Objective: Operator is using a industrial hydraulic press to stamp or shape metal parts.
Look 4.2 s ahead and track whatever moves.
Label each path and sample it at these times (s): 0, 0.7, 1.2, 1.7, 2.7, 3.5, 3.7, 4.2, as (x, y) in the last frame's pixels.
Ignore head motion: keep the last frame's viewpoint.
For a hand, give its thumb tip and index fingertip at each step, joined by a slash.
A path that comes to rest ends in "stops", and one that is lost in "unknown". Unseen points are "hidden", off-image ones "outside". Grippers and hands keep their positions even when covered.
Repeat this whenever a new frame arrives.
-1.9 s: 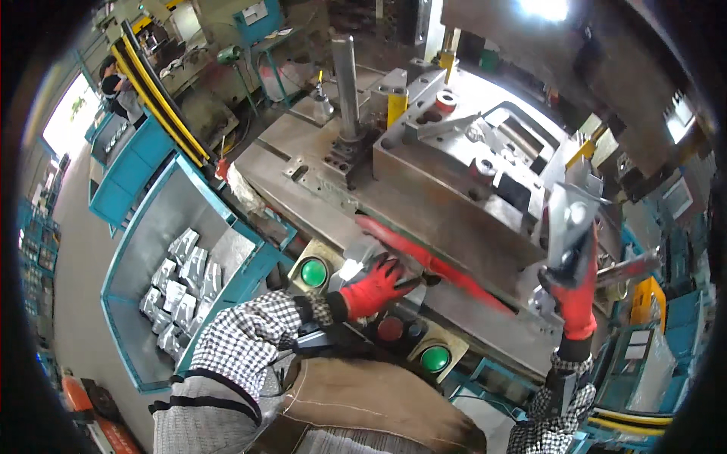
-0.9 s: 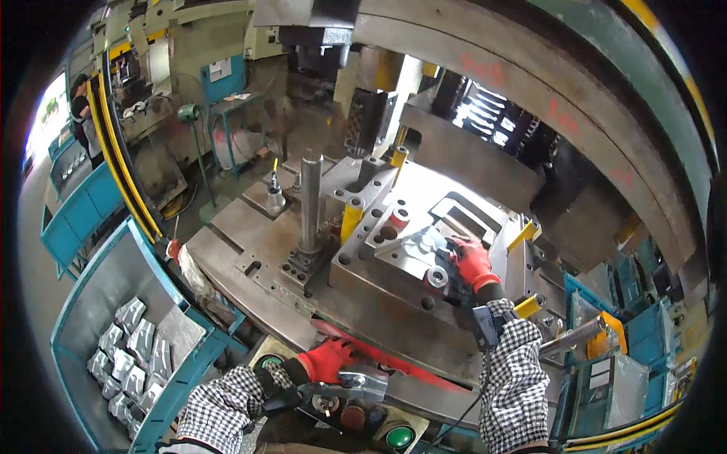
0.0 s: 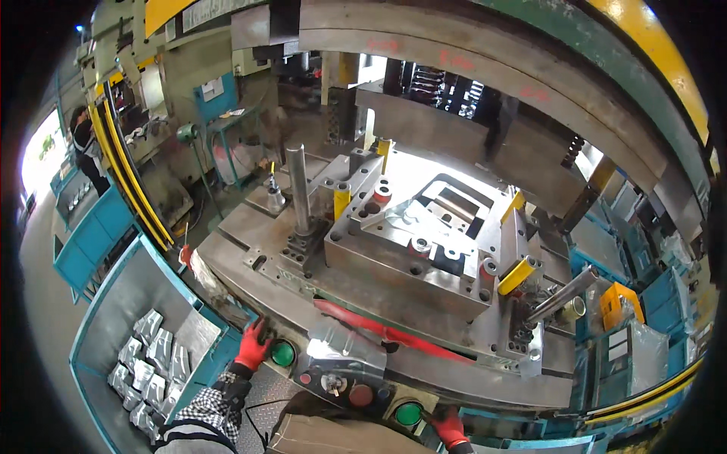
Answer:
stamped metal bracket: (418, 225) (418, 225) hidden hidden (461, 245) (447, 240) (395, 301) (338, 335)
stamped metal bracket: (532, 353) (532, 353) (532, 353) (532, 353) (532, 353) (532, 353) (532, 353) (541, 341)
left hand: (277, 342)/(271, 319) (277, 350)/(276, 341) (274, 346)/(272, 337) (275, 350)/(274, 340) (440, 256)/(465, 236) (448, 270)/(485, 202) (386, 335)/(439, 264) (364, 361)/(389, 338)
right hand: (420, 418)/(435, 409) (406, 421)/(428, 403) (403, 418)/(420, 398) (406, 420)/(423, 400) outside (519, 377)/(552, 362) (512, 374)/(545, 357) (524, 363)/(545, 350)

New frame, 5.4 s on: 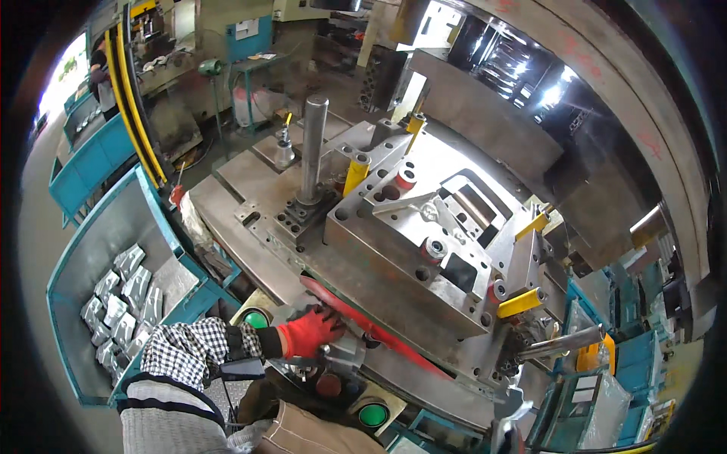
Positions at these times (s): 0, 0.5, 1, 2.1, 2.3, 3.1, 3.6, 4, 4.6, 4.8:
stamped metal bracket: (335, 344) (320, 329) stops
stamped metal bracket: (511, 418) (470, 227) (433, 220) (438, 226) (438, 226) (438, 226) (438, 226) (438, 226) (469, 252) (478, 244)
stamped metal bracket: hidden hidden hidden (512, 382) (512, 382) (512, 382) (512, 382) (512, 382) (516, 369) (514, 365)
left hand: (319, 354)/(344, 329) (324, 359)/(358, 341) (329, 364)/(358, 343) (246, 319)/(245, 309) (242, 315)/(241, 304) (241, 313)/(238, 304) (236, 306)/(238, 304) (384, 242)/(409, 216) (446, 262)/(471, 243) (457, 259)/(502, 227)
right hand: (481, 439)/(517, 401) (481, 276)/(492, 225) (456, 247)/(456, 218) (368, 417)/(386, 406) (364, 416)/(385, 403) (362, 414)/(385, 399) (377, 418)/(385, 404) (499, 393)/(523, 391) (492, 383)/(520, 375) (493, 380)/(517, 372)

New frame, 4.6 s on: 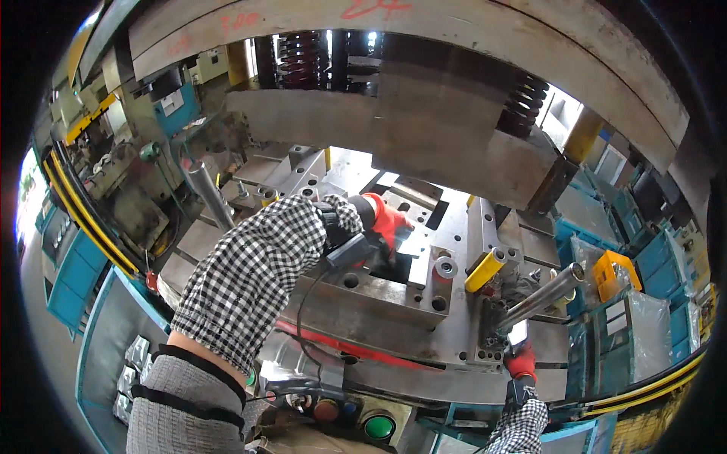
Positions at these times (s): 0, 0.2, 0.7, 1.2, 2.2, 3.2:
stamped metal bracket: (407, 241) (402, 230) (305, 388) (290, 363) (315, 373) (325, 372)
stamped metal bracket: (517, 334) (513, 331) (516, 331) (532, 349) (366, 223) (357, 220)
left hand: (385, 259)/(410, 230) (386, 253)/(423, 204) (294, 418)/(323, 363) (315, 393)/(335, 371) (309, 390)/(328, 364) (304, 385)/(319, 347)
right hand: (501, 356)/(528, 336) (500, 352)/(523, 335) (508, 347)/(527, 326) (526, 380)/(544, 360) (398, 247)/(383, 204) (336, 390)/(349, 355)

